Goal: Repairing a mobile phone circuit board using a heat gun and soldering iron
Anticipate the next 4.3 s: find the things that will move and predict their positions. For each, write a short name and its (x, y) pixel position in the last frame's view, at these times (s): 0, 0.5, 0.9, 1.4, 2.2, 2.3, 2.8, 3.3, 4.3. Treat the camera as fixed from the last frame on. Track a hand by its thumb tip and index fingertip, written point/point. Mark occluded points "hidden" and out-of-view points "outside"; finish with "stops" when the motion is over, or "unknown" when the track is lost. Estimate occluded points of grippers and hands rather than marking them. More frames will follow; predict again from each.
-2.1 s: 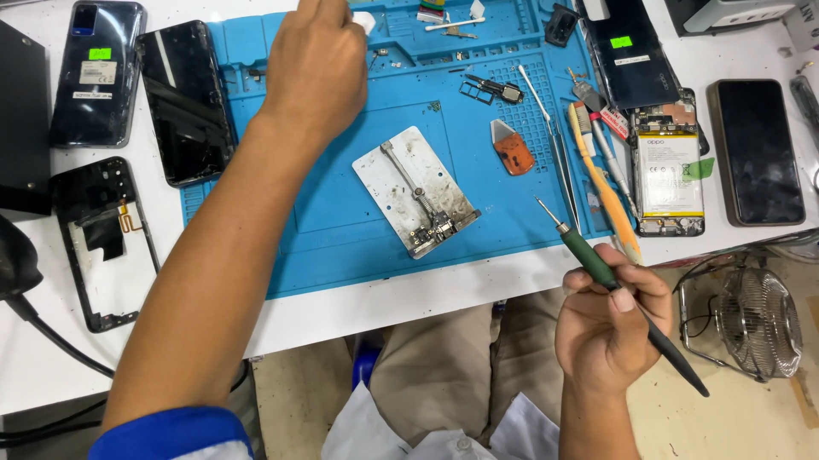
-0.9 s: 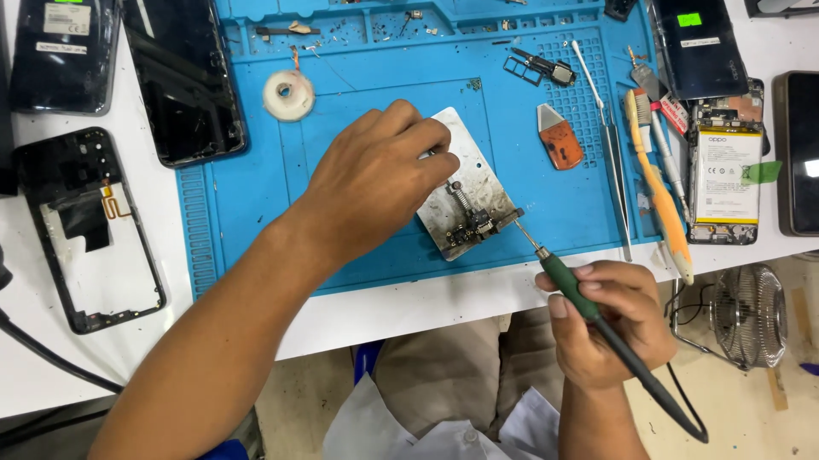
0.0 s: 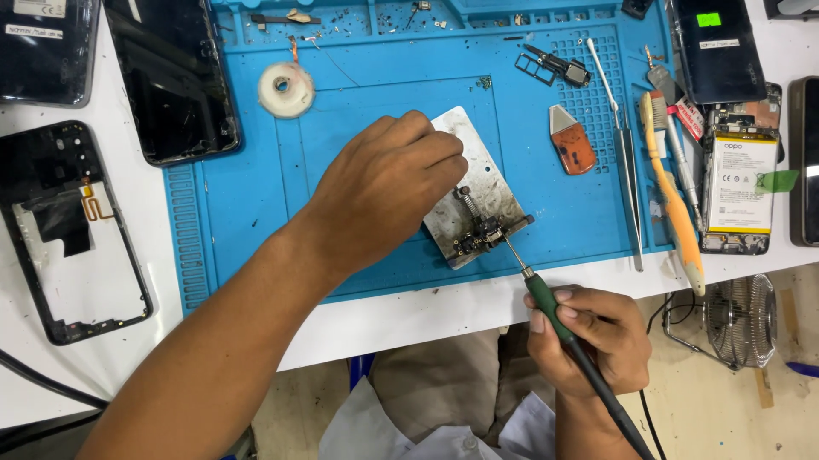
green and black soldering iron: (576, 350) (575, 346) (577, 345) (578, 342) (589, 345) (588, 343) (595, 343) (595, 342) (635, 312)
left hand: (428, 161)/(446, 176) (425, 160)/(449, 175) (424, 161)/(450, 176) (427, 162)/(451, 176) (334, 67)/(336, 83) (330, 67)/(334, 85) (343, 66)/(345, 70) (355, 75)/(344, 84) (534, 266)/(509, 245)
right hand: (539, 313)/(565, 310) (538, 309)/(564, 308) (542, 310)/(566, 310) (543, 309)/(569, 310) (549, 309)/(574, 310) (549, 310)/(573, 310) (555, 308)/(580, 309) (553, 309)/(578, 309) (588, 287)/(616, 286)

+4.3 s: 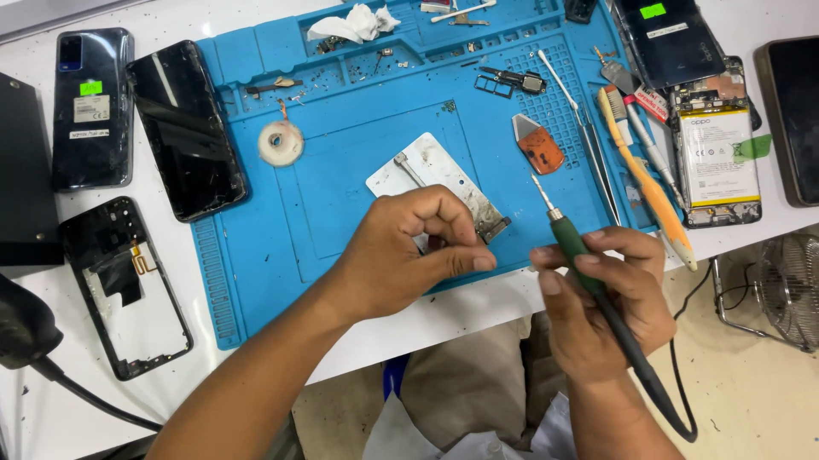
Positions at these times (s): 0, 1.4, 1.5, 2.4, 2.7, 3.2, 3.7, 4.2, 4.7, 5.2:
green and black soldering iron: (600, 291) (602, 280) (599, 281) (580, 329) stops
thin piece of solder wire: hidden (518, 264) (518, 264) (464, 230) (467, 227) (478, 225) stops
left hand: (492, 259)/(468, 244) (507, 277)/(508, 270) (504, 272)/(505, 269) (462, 226)/(460, 240) (465, 222)/(461, 234) (472, 219)/(473, 221) (472, 220)/(475, 224) stops
right hand: (554, 274)/(579, 269) (552, 262)/(588, 253) (553, 263)/(585, 254) (540, 295)/(564, 293) (537, 294)/(563, 302) (534, 295)/(557, 296) (532, 294)/(555, 295) stops

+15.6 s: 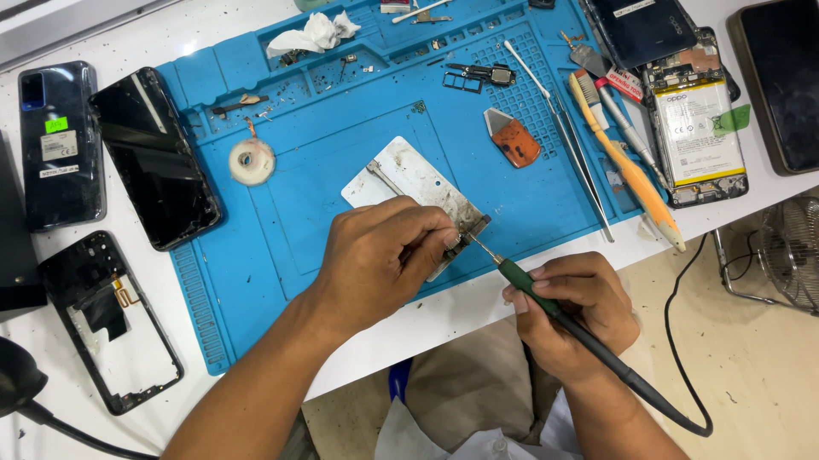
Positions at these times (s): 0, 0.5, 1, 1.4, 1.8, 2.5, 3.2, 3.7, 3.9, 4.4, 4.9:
right hand: (516, 290)/(541, 290) (516, 291)/(542, 291) (515, 295)/(541, 293) (507, 295)/(533, 292) (506, 292)/(534, 290) (510, 300)/(534, 298) (503, 302)/(527, 301) stops

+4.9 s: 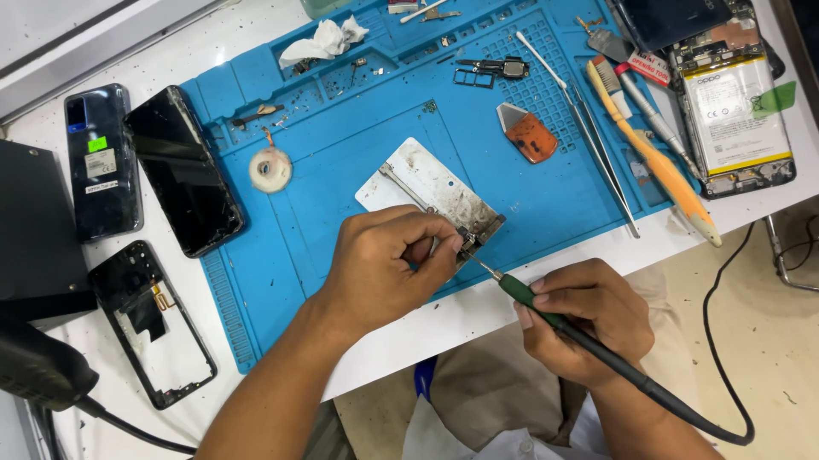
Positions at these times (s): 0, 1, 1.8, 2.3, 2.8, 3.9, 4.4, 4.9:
thin piece of solder wire: (462, 244) (461, 245) (463, 244) (462, 243) (443, 225) (424, 211) stops
left hand: (454, 238)/(456, 247) (454, 237)/(455, 247) (456, 239)/(457, 246) (454, 237)/(456, 246) (433, 214)/(431, 224) (409, 202)/(411, 221) (413, 203)/(413, 219) (414, 206)/(415, 220)

